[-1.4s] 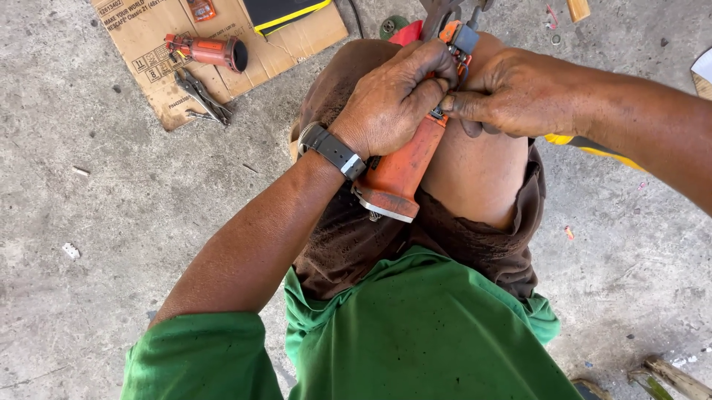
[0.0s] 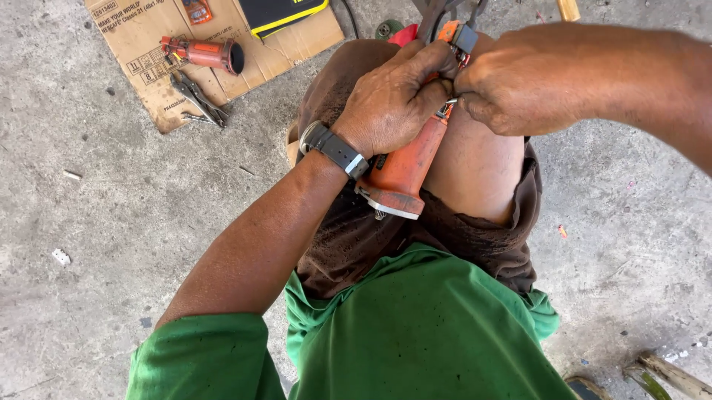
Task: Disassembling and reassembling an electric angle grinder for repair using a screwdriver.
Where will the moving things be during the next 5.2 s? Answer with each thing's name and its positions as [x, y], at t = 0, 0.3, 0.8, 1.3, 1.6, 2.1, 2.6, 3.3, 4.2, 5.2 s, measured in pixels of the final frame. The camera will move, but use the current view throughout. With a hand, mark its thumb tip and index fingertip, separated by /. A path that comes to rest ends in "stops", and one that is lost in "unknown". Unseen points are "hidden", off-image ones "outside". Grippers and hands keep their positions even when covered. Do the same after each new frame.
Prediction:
orange angle grinder body: [414, 151] [416, 145] [414, 138] [414, 138] [412, 138] [414, 139] [429, 129] [406, 98] outside outside
yellow and black screwdriver: [454, 101] [488, 89] [553, 124] [546, 126] [544, 122] [553, 119] [560, 122] [507, 64] outside outside
left hand: [442, 84]/[448, 78] [438, 88]/[447, 84] [450, 82]/[461, 12] [445, 85]/[456, 0] [445, 86]/outside [446, 78]/[446, 5] [431, 172]/[422, 57] [399, 132]/outside outside outside
right hand: [482, 103]/[502, 112] [483, 103]/[511, 116] [454, 86]/[472, 72] [455, 93]/[444, 82] [445, 94]/[445, 83] [446, 95]/[448, 85] [458, 94]/[449, 83] [475, 95]/[466, 20] outside outside

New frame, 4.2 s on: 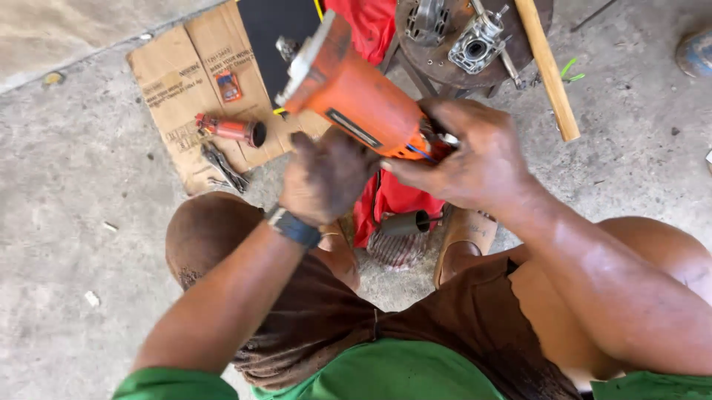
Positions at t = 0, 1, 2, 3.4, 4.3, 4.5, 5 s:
orange angle grinder body: [367, 102] [296, 100] [300, 111] [297, 111] [292, 116] [291, 115] [275, 127]
yellow and black screwdriver: [448, 140] [419, 123] [426, 160] [411, 172] [395, 179] [395, 174] [451, 179]
left hand: [297, 139]/[375, 104] [269, 85]/[290, 63] [277, 130]/[327, 97] [254, 103]/[318, 103] [250, 112]/[314, 105] [250, 115]/[319, 109] [219, 116]/[290, 99]
right hand: [383, 159]/[417, 128] [363, 126]/[358, 131] [381, 143]/[376, 155] [350, 155]/[350, 156] [343, 157]/[342, 155] [338, 159]/[350, 157] [422, 131]/[429, 127]

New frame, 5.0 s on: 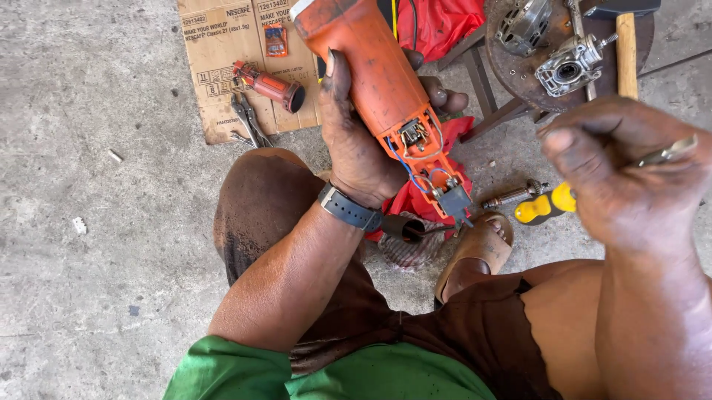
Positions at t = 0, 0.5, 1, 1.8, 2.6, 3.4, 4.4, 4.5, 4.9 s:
orange angle grinder body: [387, 94] [426, 151] [435, 164] [434, 171] [430, 164] [499, 103] [419, 172] [421, 172] [409, 161]
yellow and black screwdriver: [565, 198] [596, 215] [583, 201] [548, 196] [532, 190] [510, 202] [462, 255] [464, 254] [457, 247]
left hand: [334, 66]/[413, 68] [458, 218]/[444, 128] [451, 203]/[438, 132] [444, 209]/[436, 140] [435, 192]/[432, 135] [424, 154]/[398, 140] [405, 163]/[401, 110] [411, 159]/[406, 106] [397, 135]/[392, 112]
right hand: [551, 140]/[553, 137] [582, 128]/[581, 124] [500, 172]/[509, 153] [499, 183]/[507, 171] [496, 176]/[504, 170] [515, 163]/[588, 104] [420, 235]/[472, 209] [421, 231]/[472, 208] [421, 232]/[477, 195]

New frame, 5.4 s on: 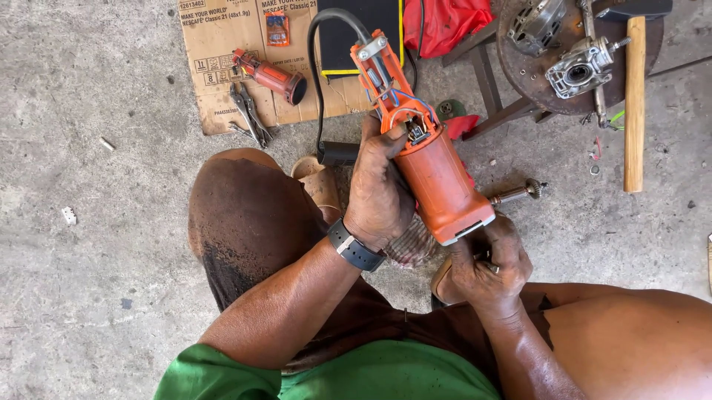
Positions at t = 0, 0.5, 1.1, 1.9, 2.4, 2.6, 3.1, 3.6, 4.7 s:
orange angle grinder body: [432, 167] [431, 169] [426, 163] [415, 149] [410, 147] [411, 146] [412, 147] [412, 149] [393, 141]
yellow and black screwdriver: [487, 264] [481, 264] [446, 273] [490, 249] [453, 267] [495, 250] [484, 253] [482, 252] [508, 236]
left hand: [400, 134]/[403, 115] [405, 136]/[409, 109] [394, 125]/[401, 109] [375, 115]/[394, 117] [369, 113]/[391, 117] [370, 114]/[392, 114] [372, 114]/[399, 115] [371, 117]/[402, 117] [350, 108]/[383, 110]
right hand: [458, 227]/[479, 222] [456, 230]/[467, 234] [471, 218]/[454, 248] [451, 220]/[473, 211] [465, 205]/[456, 226] [452, 214]/[483, 207] [444, 217]/[473, 211] [450, 217]/[469, 211] [469, 211]/[484, 184]

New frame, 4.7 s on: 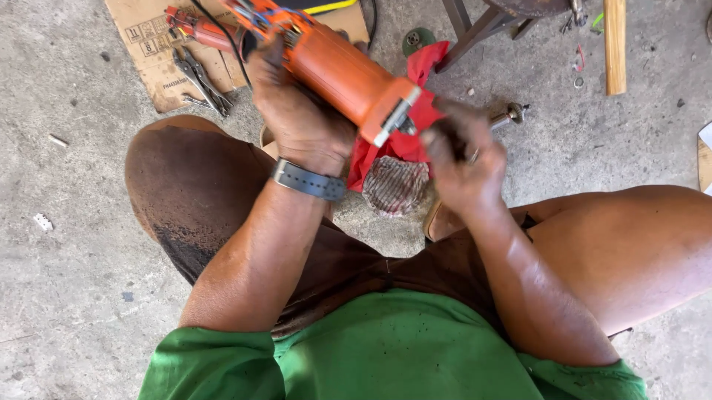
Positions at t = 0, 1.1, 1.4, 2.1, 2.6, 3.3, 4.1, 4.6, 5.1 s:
orange angle grinder body: [334, 72] [301, 42] [304, 46] [371, 41] [370, 30] [357, 15] [332, 16] [310, 6] [322, 6]
silver metal gear head: outside outside outside outside outside [470, 47] [442, 62] [462, 74] [471, 82]
yellow and black screwdriver: [472, 158] [446, 170] stops
left hand: [274, 38]/[315, 36] [258, 8]/[300, 10] [250, 4]/[308, 6] [335, 6]/[364, 17] outside outside outside outside outside
right hand: [429, 138]/[443, 106] [542, 45]/[567, 27] outside outside outside [435, 87]/[470, 17] [420, 113]/[458, 33] [426, 115]/[486, 40] [425, 118]/[491, 50]

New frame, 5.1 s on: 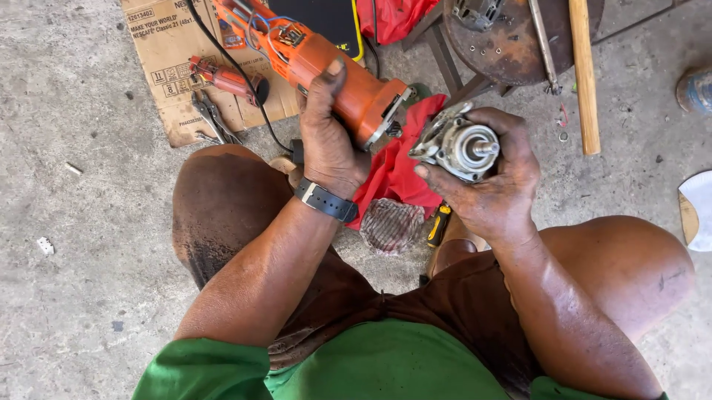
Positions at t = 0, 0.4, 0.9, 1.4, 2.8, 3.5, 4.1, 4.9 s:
orange angle grinder body: [334, 76] [334, 79] [351, 83] [357, 81] [360, 86] [378, 98] [395, 110] [420, 127]
silver metal gear head: [458, 144] [447, 141] [430, 139] [436, 137] [404, 120] [413, 186] [421, 187] [501, 110]
left hand: [335, 70]/[337, 64] [327, 65]/[340, 70] [346, 70]/[343, 64] [357, 73]/[353, 59] [370, 73]/[412, 86] [412, 120]/[386, 96] [420, 121]/[424, 124] [441, 167]/[423, 105]
right hand: [419, 171]/[475, 120] [409, 167]/[456, 119] [393, 163]/[441, 113] [397, 158]/[445, 113] [463, 154]/[487, 96] [438, 178]/[450, 180] [413, 238]/[435, 141] [486, 124]/[459, 96]

